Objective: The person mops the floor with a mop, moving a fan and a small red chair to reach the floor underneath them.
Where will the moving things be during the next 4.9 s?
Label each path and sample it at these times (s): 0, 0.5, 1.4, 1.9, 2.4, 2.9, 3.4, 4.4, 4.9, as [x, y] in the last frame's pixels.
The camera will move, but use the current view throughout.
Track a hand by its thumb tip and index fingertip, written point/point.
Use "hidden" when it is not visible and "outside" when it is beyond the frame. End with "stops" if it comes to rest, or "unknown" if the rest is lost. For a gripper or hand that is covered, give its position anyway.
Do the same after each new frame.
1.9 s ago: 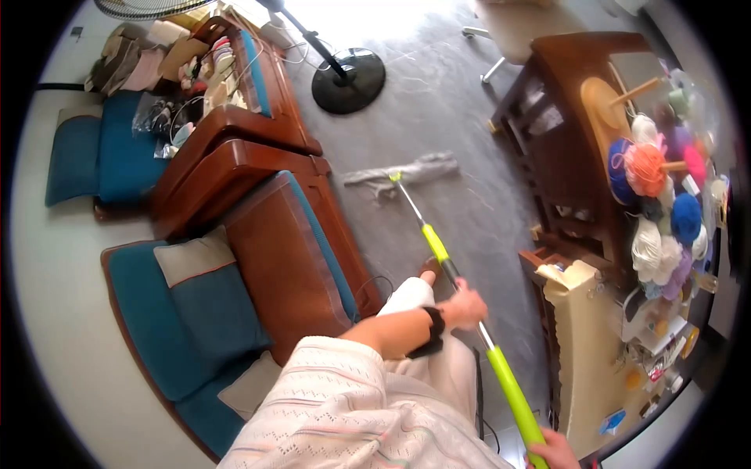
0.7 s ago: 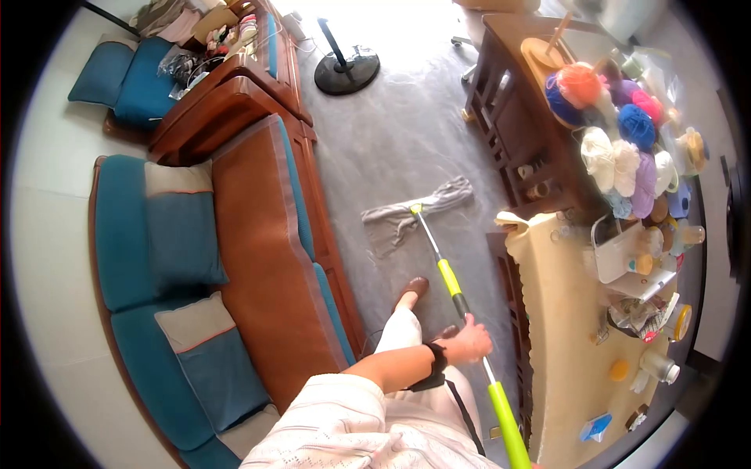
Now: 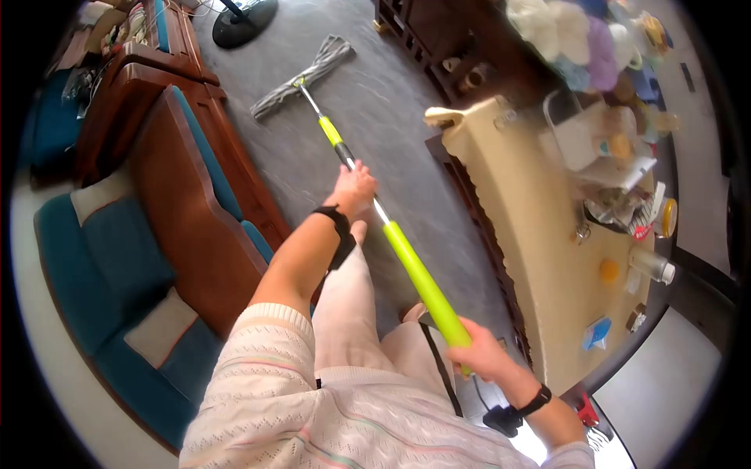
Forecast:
lime-green mop with gray cloth head: [332, 132] [447, 321] [339, 115] [316, 112] [433, 313] [481, 343] [399, 300] [493, 373] [490, 370]
left hand: [364, 194]/[367, 188] [471, 366]/[470, 363] [374, 178]/[376, 167] [341, 165]/[344, 157] [443, 347]/[443, 345] [472, 388]/[474, 386] [415, 336]/[416, 334] [501, 389]/[500, 386] [492, 377]/[494, 374]
right hand: [446, 352]/[442, 324] outside/[520, 456] [434, 335]/[434, 317] [409, 313]/[408, 298] [490, 449]/[489, 437] outside [459, 448]/[458, 439] [547, 447]/[548, 441] [524, 443]/[525, 436]

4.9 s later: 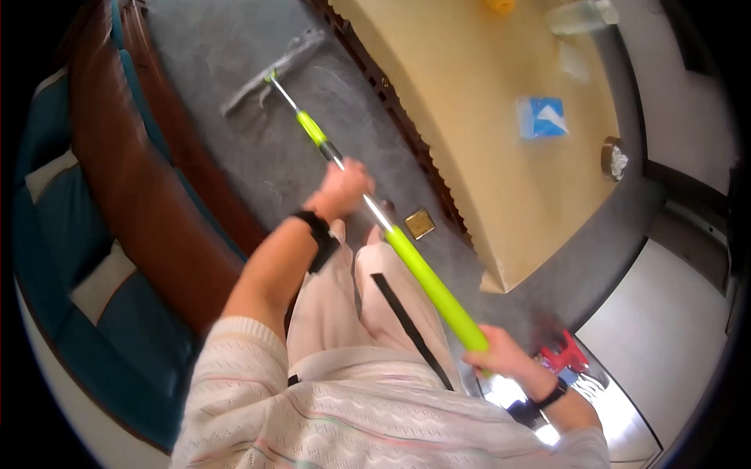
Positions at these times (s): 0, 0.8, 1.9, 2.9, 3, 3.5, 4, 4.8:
lime-green mop with gray cloth head: [313, 131] [462, 312] [400, 308] [439, 359] [438, 358] [503, 348] [473, 340] [378, 280]
left hand: [357, 192]/[362, 190] [486, 347]/[483, 343] [427, 307]/[430, 305] [461, 344]/[462, 340] [461, 342]/[461, 338] [525, 341]/[524, 338] [497, 320]/[499, 315] [415, 343]/[408, 333]
right hand: [465, 357]/[465, 340] [532, 431]/[533, 420] [517, 380]/[516, 367] [532, 388]/[533, 378] [531, 385]/[531, 375] [573, 390]/[573, 383] [547, 398]/[546, 391] [474, 301]/[472, 293]

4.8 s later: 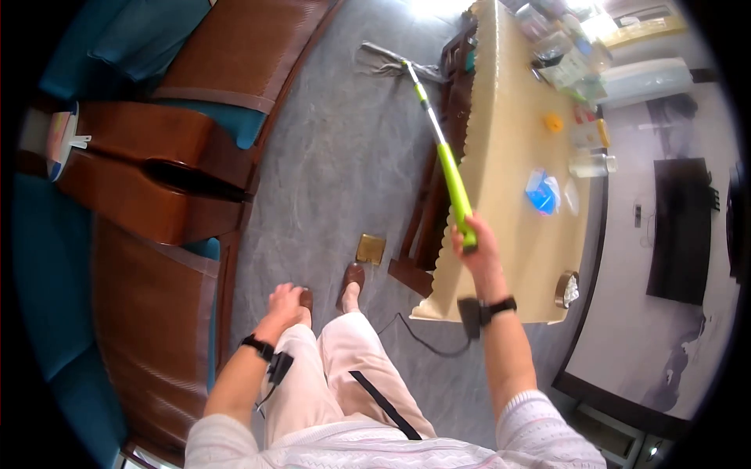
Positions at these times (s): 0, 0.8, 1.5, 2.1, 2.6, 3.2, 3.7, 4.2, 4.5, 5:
lime-green mop with gray cloth head: [422, 95] [415, 166] [387, 356] [469, 401] [514, 377] [451, 431] [365, 460] [474, 407] [524, 399] outside
left hand: [299, 305]/[301, 287] [309, 304]/[312, 290] [380, 387]/[381, 384] [465, 422]/[464, 419] [511, 398]/[512, 396] [484, 430]/[485, 427] [361, 435]/[357, 432] [491, 396]/[489, 394] [545, 394]/[544, 390] [460, 450]/[457, 449]
right hand: [468, 211]/[465, 208] [435, 333]/[426, 339] outside outside [553, 464]/[555, 457] [565, 468]/[570, 457] [462, 465]/[458, 458] [562, 415]/[561, 409] [597, 432]/[599, 424] outside/[533, 468]

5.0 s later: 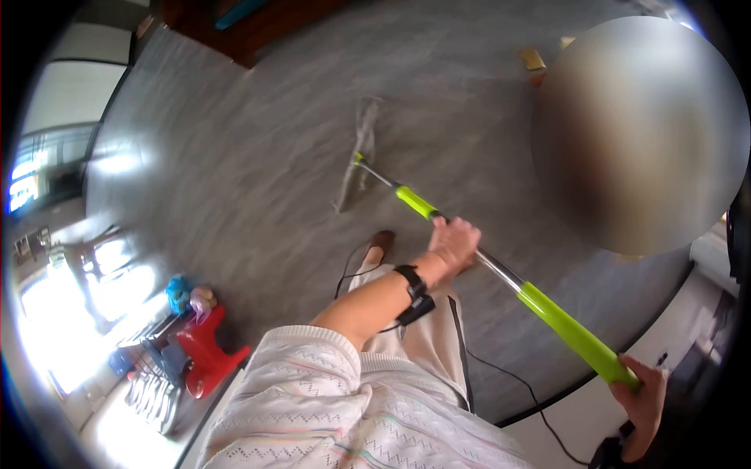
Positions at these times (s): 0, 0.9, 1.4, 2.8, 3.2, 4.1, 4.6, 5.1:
lime-green mop with gray cloth head: [418, 204] [403, 182] [509, 256] [450, 269] [517, 312] [346, 322] [384, 316] [449, 282]
left hand: [469, 251]/[468, 242] [423, 214]/[424, 213] [522, 299]/[522, 294] [479, 296]/[478, 293] [545, 342]/[544, 338] [386, 299]/[384, 296] [433, 300]/[432, 293] [505, 259]/[503, 253]
right hand: [619, 381]/[627, 357] [512, 358]/[520, 334] [554, 449]/[564, 432] [565, 414]/[571, 396] [601, 467]/[614, 448] [526, 364]/[517, 348] [580, 339]/[572, 320] [670, 300]/[663, 277]

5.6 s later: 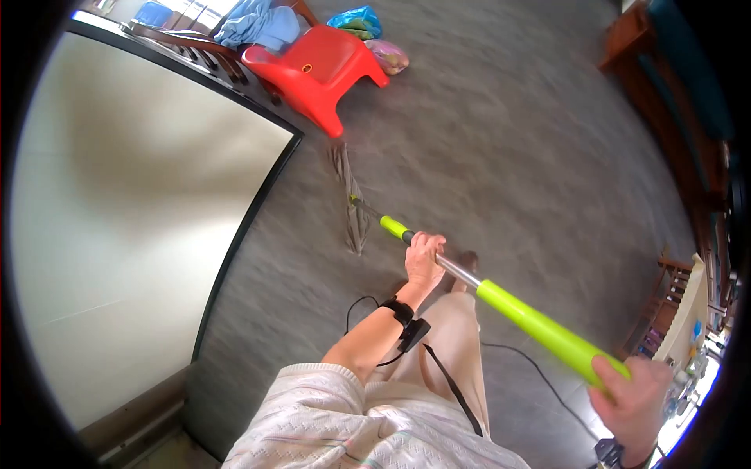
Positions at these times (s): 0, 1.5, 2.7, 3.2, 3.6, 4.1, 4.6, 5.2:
lime-green mop with gray cloth head: [395, 227] [341, 152] [284, 131] [282, 127] [266, 118] [264, 114] [305, 129] [400, 198]
left hand: [439, 246]/[442, 240] [398, 243]/[385, 217] [424, 362]/[416, 359] [440, 381]/[436, 379] [440, 392]/[436, 391] [448, 385]/[442, 383] [389, 383]/[383, 380] [413, 244]/[412, 232]
right hand: [595, 395]/[604, 365] [531, 258]/[509, 218] [379, 178]/[369, 165] [362, 175]/[359, 163] [334, 150]/[332, 142] [329, 151]/[331, 145] [412, 188]/[408, 180] [581, 306]/[564, 281]

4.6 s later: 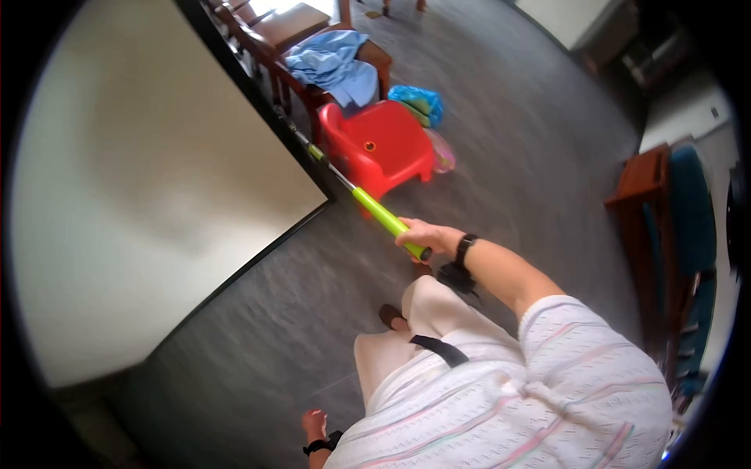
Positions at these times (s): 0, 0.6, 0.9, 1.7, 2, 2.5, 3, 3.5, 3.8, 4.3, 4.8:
lime-green mop with gray cloth head: [316, 152] [384, 247] [402, 276] [399, 255] [343, 297] [375, 326] [372, 321] [423, 254] [428, 231] [392, 260] [299, 313]
left hand: [324, 412]/[318, 407] [380, 290]/[383, 278] [449, 315]/[452, 308] [464, 275]/[465, 271] [408, 293]/[407, 291] [442, 323]/[442, 321] [435, 326]/[435, 326] [488, 282]/[490, 278] [501, 249]/[501, 247] [470, 260]/[469, 257] [357, 313]/[354, 309]
right hand: [398, 241]/[396, 232] [527, 377]/[515, 353] [568, 402]/[552, 386] [626, 312]/[620, 306] [571, 296]/[564, 292] [614, 321]/[606, 308] [599, 352]/[593, 335] [638, 357]/[632, 342] [660, 312]/[651, 300] [647, 268]/[636, 266] [514, 361]/[504, 344]

